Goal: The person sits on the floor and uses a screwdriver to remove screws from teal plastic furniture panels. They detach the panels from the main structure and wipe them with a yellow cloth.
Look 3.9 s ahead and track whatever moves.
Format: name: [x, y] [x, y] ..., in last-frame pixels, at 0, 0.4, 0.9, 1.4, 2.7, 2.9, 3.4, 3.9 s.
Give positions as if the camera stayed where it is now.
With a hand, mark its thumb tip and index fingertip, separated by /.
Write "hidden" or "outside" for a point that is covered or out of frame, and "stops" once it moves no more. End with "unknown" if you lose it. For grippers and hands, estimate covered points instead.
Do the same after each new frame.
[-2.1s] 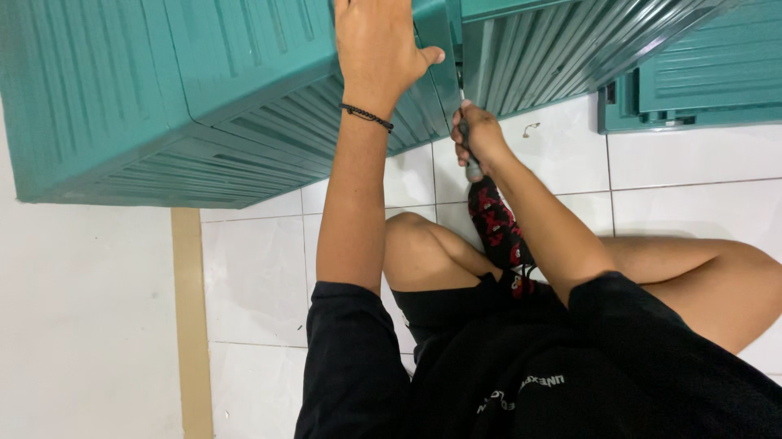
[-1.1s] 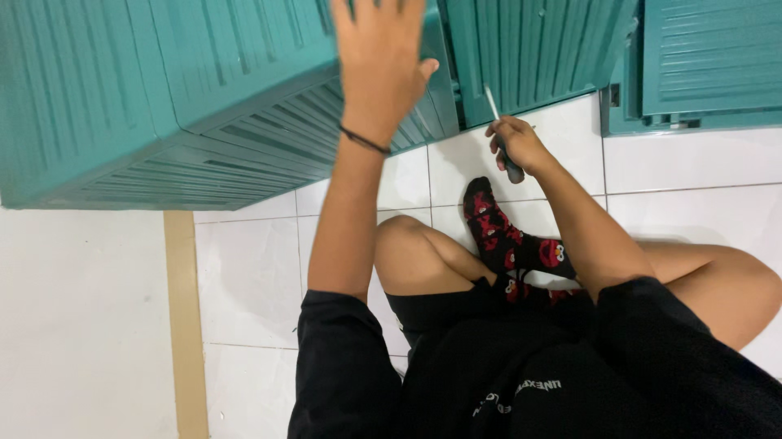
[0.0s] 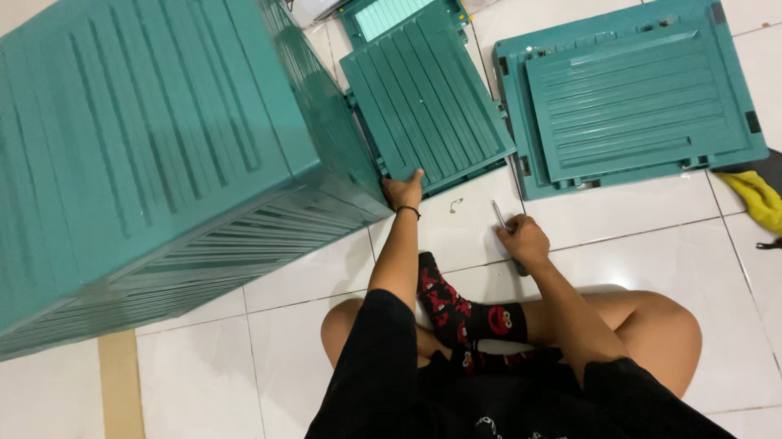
large ribbed teal panel: [425, 100] [422, 97] [612, 102] [722, 130] [613, 129] [677, 166] outside [780, 209]
yellow and grey cloth: [755, 195] [755, 195] [755, 195] [755, 195] outside outside outside outside
left hand: [421, 171]/[387, 174] [411, 164]/[412, 164] [538, 222]/[520, 203] [481, 235]/[472, 223] [529, 184]/[531, 162] [591, 198]/[596, 178] [692, 222]/[695, 215] [691, 215]/[679, 212]
right hand: [496, 230]/[512, 226] [513, 184]/[501, 184] [630, 198]/[624, 184] [717, 216]/[712, 200] [763, 216]/[766, 210] outside outside outside

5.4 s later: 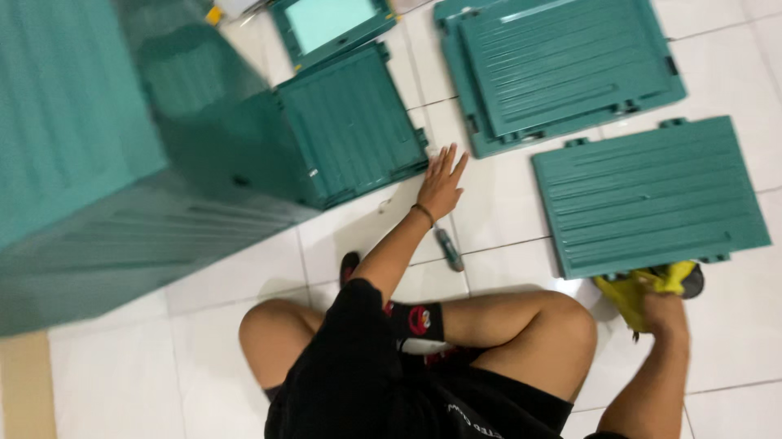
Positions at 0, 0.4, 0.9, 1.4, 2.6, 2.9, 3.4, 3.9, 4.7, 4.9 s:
teal and mint door panel with yellow handle: [332, 21] [332, 21] [332, 21] [332, 21] [362, 9] [472, 103] [667, 182] [719, 187] outside outside
yellow and grey cloth: [645, 289] [657, 296] [562, 231] [452, 165] [449, 185] [454, 180] stops
left hand: [461, 189]/[465, 153] [353, 225]/[352, 206] [347, 218]/[343, 203] [352, 180]/[350, 175] [327, 52]/[320, 51] [398, 125]/[413, 126] [469, 205]/[466, 187] [479, 245]/[488, 224] [532, 269]/[537, 229] [527, 268]/[532, 228]
right hand: [642, 272]/[648, 281] [661, 291]/[679, 304] [575, 230]/[575, 222] [461, 162]/[473, 147] [463, 172]/[472, 167] [523, 186]/[514, 167] [659, 259]/[649, 244] [704, 242]/[692, 233] outside outside

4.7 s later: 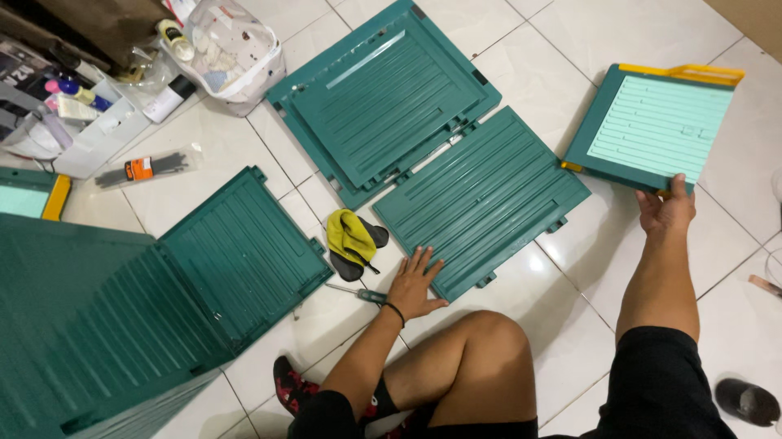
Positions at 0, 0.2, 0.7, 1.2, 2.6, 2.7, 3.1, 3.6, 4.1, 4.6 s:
teal-handled screwdriver: [365, 294] [365, 294] [365, 294] [351, 292] [303, 303] stops
teal and mint door panel with yellow handle: [654, 128] [654, 134] [621, 154] hidden hidden hidden hidden hidden hidden hidden
small fastener clip: [219, 316] [219, 316] [219, 316] [219, 316] hidden hidden hidden hidden [227, 295] [217, 354]
left hand: [446, 305]/[440, 260] [440, 306]/[434, 261] [424, 307]/[417, 266] [141, 399]/[76, 418] [65, 359]/[1, 373] [67, 358]/[3, 372] [68, 360]/[2, 375] [65, 361]/outside [147, 367]/[93, 376] [249, 333]/[259, 323]
right hand: [685, 170]/[680, 168] [685, 175]/[670, 180] [630, 181]/[640, 179] [355, 303]/[354, 287] [223, 314]/[222, 299] [226, 315]/[220, 299] [228, 321]/[222, 298] [248, 300]/[240, 288] [252, 287]/[252, 281] [230, 346]/[218, 343]

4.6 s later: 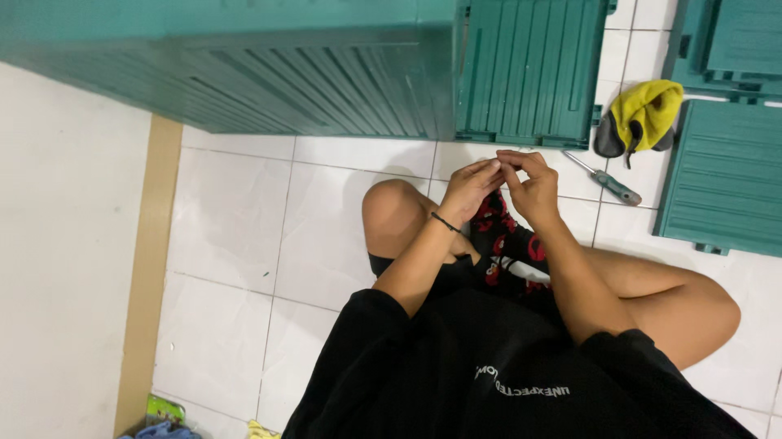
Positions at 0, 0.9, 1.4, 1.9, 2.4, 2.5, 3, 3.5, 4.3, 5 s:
teal-handled screwdriver: [605, 179] [605, 179] [605, 179] [601, 186] [607, 205] [590, 199] [477, 180] [486, 172] [479, 180] [477, 177]
small fastener clip: [500, 162] [470, 231] hidden hidden hidden hidden hidden hidden hidden hidden
left hand: [494, 163]/[503, 162] [477, 217]/[476, 214] [390, 160]/[391, 156] [336, 223]/[333, 222] [382, 143]/[343, 118] [430, 121]/[383, 80] [484, 58]/[453, 13] [490, 63]/[455, 13] [485, 66]/[449, 20] [459, 88]/[442, 50]
right hand: [505, 164]/[502, 153] [484, 223]/[484, 205] [543, 158]/[543, 141] [599, 198]/[611, 182] [601, 214]/[613, 202] [586, 211]/[590, 197] [477, 181]/[474, 167] [490, 177]/[483, 164] [475, 189]/[479, 168] [481, 182]/[477, 165]

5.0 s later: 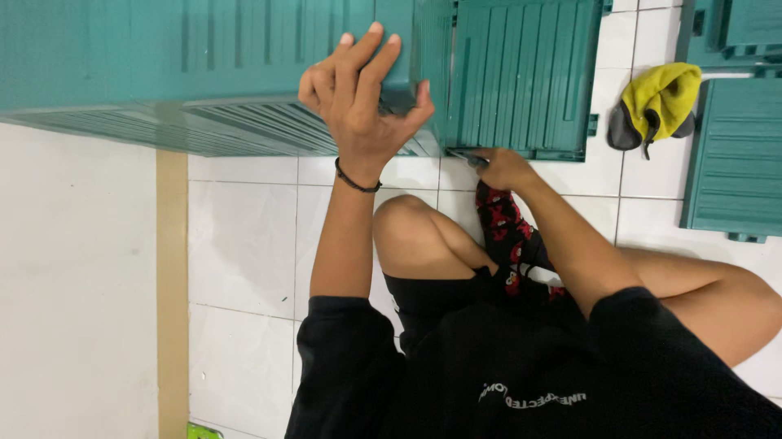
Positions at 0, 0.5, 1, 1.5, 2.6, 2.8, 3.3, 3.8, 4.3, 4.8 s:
teal-handled screwdriver: [474, 160] [468, 86] [460, 52] [461, 23] hidden hidden hidden [457, 66] [463, 52] [469, 36]
left hand: [426, 75]/[397, 40] [422, 71]/[392, 40] [420, 78]/[391, 48] [422, 80]/[396, 53] [442, 58]/[417, 24] [441, 56]/[414, 24] [440, 62]/[413, 31] [436, 60]/[414, 28] [435, 61]/[416, 31] [432, 63]/[412, 36]
right hand: [481, 164]/[476, 147] [468, 97]/[471, 86] [464, 67]/[469, 53] [463, 46]/[470, 35] [474, 114]/[480, 111] [476, 116]/[480, 109] [474, 105]/[482, 109] [466, 87]/[476, 87] [457, 84]/[465, 74] [483, 73]/[480, 65]

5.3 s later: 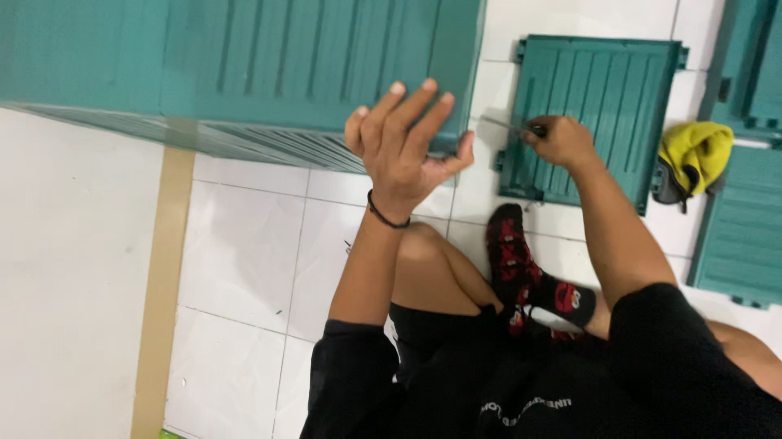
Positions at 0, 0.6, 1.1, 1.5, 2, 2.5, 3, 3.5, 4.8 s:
teal-handled screwdriver: [528, 129] [616, 256] [629, 257] stops
small ribbed teal panel: [591, 119] [588, 107] [589, 111] [587, 108] [619, 66] [645, 83] [671, 79] [703, 43] [657, 118]
yellow and grey cloth: [694, 159] [694, 159] [717, 158] [710, 154] [718, 147] outside [727, 186] [669, 101] outside
left hand: [466, 132]/[445, 109] [512, 172]/[486, 158] [501, 167]/[491, 163] [503, 159]/[502, 149] [534, 142]/[550, 95] [543, 158]/[574, 114] [559, 154]/[582, 116] [553, 153]/[576, 108] [519, 144]/[556, 114]
right hand: [525, 138]/[532, 128] [602, 250]/[616, 236] [685, 189]/[725, 175] [708, 164]/[725, 163] [705, 151]/[735, 138] [749, 51]/[749, 21] [734, 174]/[743, 159] [626, 117]/[615, 91] outside

